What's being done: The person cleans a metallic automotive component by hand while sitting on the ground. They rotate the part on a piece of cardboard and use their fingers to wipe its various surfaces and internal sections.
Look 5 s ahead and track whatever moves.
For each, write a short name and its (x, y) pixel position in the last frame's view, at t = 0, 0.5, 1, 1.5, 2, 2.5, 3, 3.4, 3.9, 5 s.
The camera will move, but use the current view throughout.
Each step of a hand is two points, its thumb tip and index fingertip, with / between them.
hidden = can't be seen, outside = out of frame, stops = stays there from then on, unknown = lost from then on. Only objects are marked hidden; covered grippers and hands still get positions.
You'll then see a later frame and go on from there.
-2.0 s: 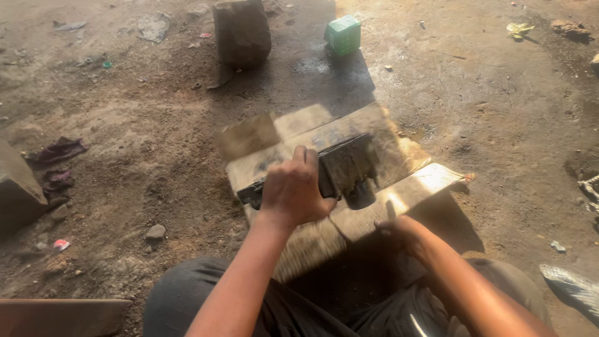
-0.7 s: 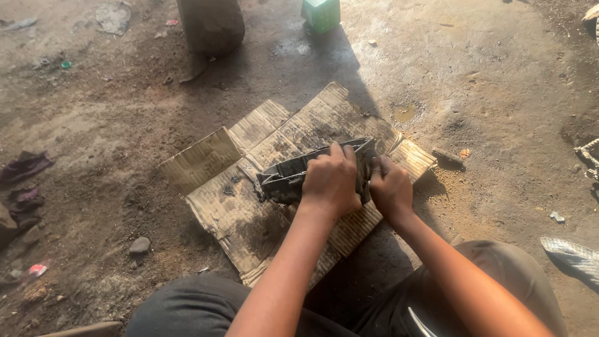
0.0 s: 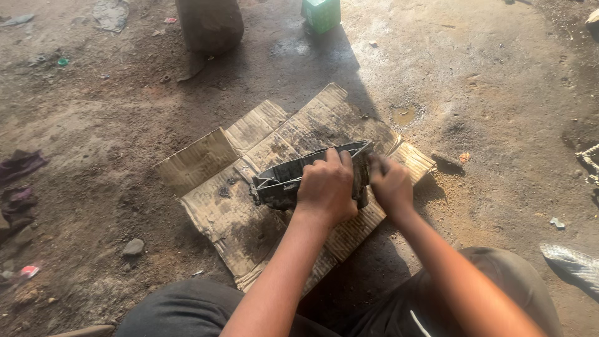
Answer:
left hand: (340, 194)/(334, 170) (340, 194)/(336, 165) (342, 196)/(333, 169) (346, 198)/(339, 164) (342, 194)/(337, 168) (340, 192)/(337, 166) (341, 190)/(338, 165) (343, 190)/(339, 163) (345, 189)/(340, 156) (320, 142)/(303, 134)
right hand: (372, 155)/(370, 164) (370, 155)/(365, 172) (377, 161)/(369, 160) (375, 158)/(371, 153) (373, 168)/(372, 174) (374, 173)/(369, 177) (378, 181)/(370, 186) (373, 170)/(373, 184) (373, 170)/(376, 178) (381, 174)/(377, 173)

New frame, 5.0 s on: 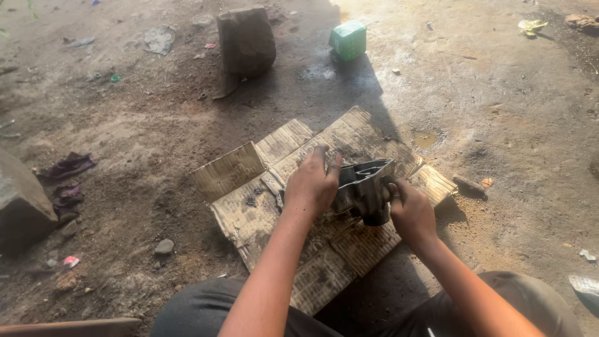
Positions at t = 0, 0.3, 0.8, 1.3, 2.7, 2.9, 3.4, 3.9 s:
left hand: (339, 155)/(323, 148) (341, 151)/(323, 144) (339, 171)/(323, 155) (340, 171)/(323, 155) (356, 188)/(342, 187) (354, 183)/(344, 177) stops
right hand: (396, 191)/(392, 190) (393, 177)/(389, 175) (395, 179)/(394, 196) (392, 177)/(391, 191) (394, 176)/(394, 194) (396, 181)/(396, 189) (390, 180)/(390, 199) (392, 195)/(383, 205)

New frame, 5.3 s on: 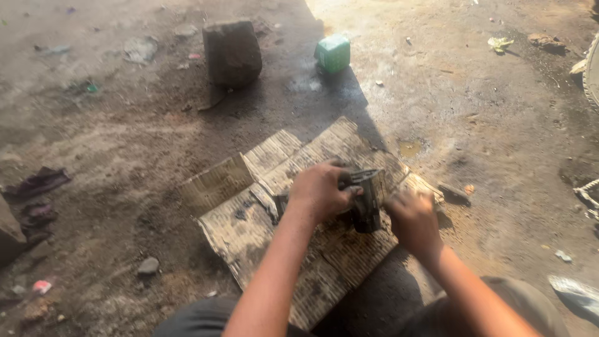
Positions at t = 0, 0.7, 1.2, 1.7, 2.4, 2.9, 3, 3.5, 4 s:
greasy dark metal engine part: (337, 197) (337, 199) (338, 201) (341, 200) (362, 219) (353, 226) (352, 225) stops
left hand: (358, 194)/(358, 184) (353, 173)/(345, 178) (321, 154)/(338, 161) (309, 156)/(308, 174) (362, 213)/(340, 202) (353, 227)/(334, 221) (353, 224)/(336, 222) (359, 226)/(329, 204) (349, 226)/(321, 197)
right hand: (390, 196)/(381, 200) (386, 206)/(377, 206) (385, 197)/(382, 203) (389, 197)/(393, 202) (404, 209)/(401, 200) (377, 217)/(375, 220) (376, 215)/(376, 217) (375, 216)/(379, 217) (376, 205)/(372, 204)

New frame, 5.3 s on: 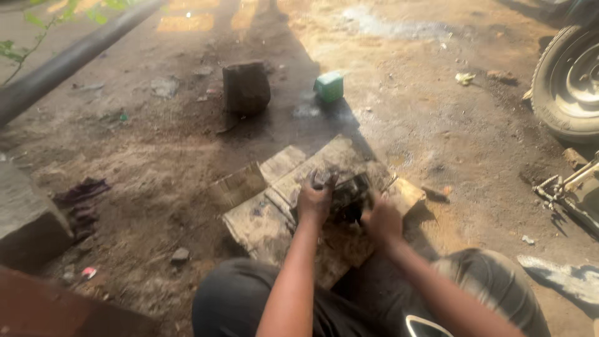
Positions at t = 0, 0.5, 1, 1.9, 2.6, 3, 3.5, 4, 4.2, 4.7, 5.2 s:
flat metal scraper blade: hidden hidden hidden hidden hidden hidden (407, 191) (408, 221) (407, 222) (395, 214) (405, 192)
left hand: (335, 174)/(312, 171) (327, 165)/(310, 168) (324, 163)/(312, 166) (314, 164)/(310, 170) (313, 163)/(313, 174) (313, 162)/(305, 171) (309, 165)/(305, 166) (334, 202)/(308, 179) (338, 217)/(322, 196) (345, 263)/(348, 252) (331, 225)/(317, 203)
right hand: (366, 204)/(365, 193) (361, 198)/(357, 199) (360, 197)/(357, 194) (376, 179)/(367, 189) (363, 185)/(359, 188) (360, 183)/(359, 187) (407, 194)/(408, 206) (416, 239)/(398, 219) (415, 235)/(400, 218) (394, 216)/(395, 213) (400, 198)/(402, 194)

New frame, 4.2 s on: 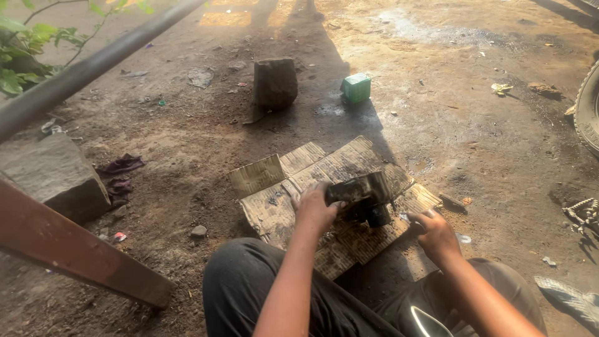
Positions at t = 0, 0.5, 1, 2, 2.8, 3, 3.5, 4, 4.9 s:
flat metal scraper blade: (414, 219) (402, 209) (413, 189) (391, 131) (387, 143) (390, 144) (396, 143) stops
left hand: (345, 204)/(333, 185) (346, 237)/(351, 231) (338, 206)/(327, 188) (346, 198)/(337, 173) (345, 195)/(329, 168) (344, 194)/(323, 160) (343, 196)/(325, 175) (346, 198)/(322, 175) (346, 193)/(323, 164)
right hand: (420, 232)/(407, 214) (401, 211)/(402, 208) (408, 194)/(410, 190) (366, 166)/(362, 161) (357, 167)/(356, 165) (359, 172)/(354, 167) (348, 162)/(346, 173) (368, 173)/(360, 164) (371, 174)/(367, 177)

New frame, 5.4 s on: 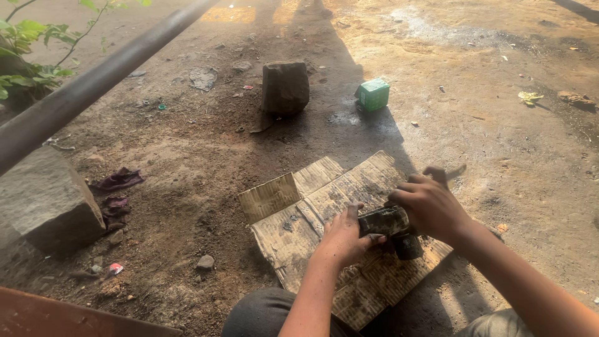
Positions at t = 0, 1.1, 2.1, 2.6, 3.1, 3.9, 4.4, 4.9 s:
greasy dark metal engine part: (387, 227) (394, 227) (374, 226) (395, 223) (396, 223) (402, 226) (408, 226) (408, 224)
flat metal scraper blade: (444, 179) (475, 195) (440, 199) (423, 200) (422, 202) (425, 207) (435, 212) (436, 211)
left hand: (389, 241)/(358, 203) (375, 220)/(378, 219) (364, 231)/(345, 196) (374, 243)/(364, 219) (392, 246)/(371, 227) (383, 240)/(372, 224) (396, 247)/(381, 227) (388, 243)/(379, 227)
right hand: (396, 200)/(393, 203) (447, 187)/(441, 190) (415, 239)/(404, 227) (412, 218)/(409, 208) (410, 211)/(415, 220) (419, 220)/(417, 223) (424, 226)/(421, 228) (426, 229)/(428, 231)

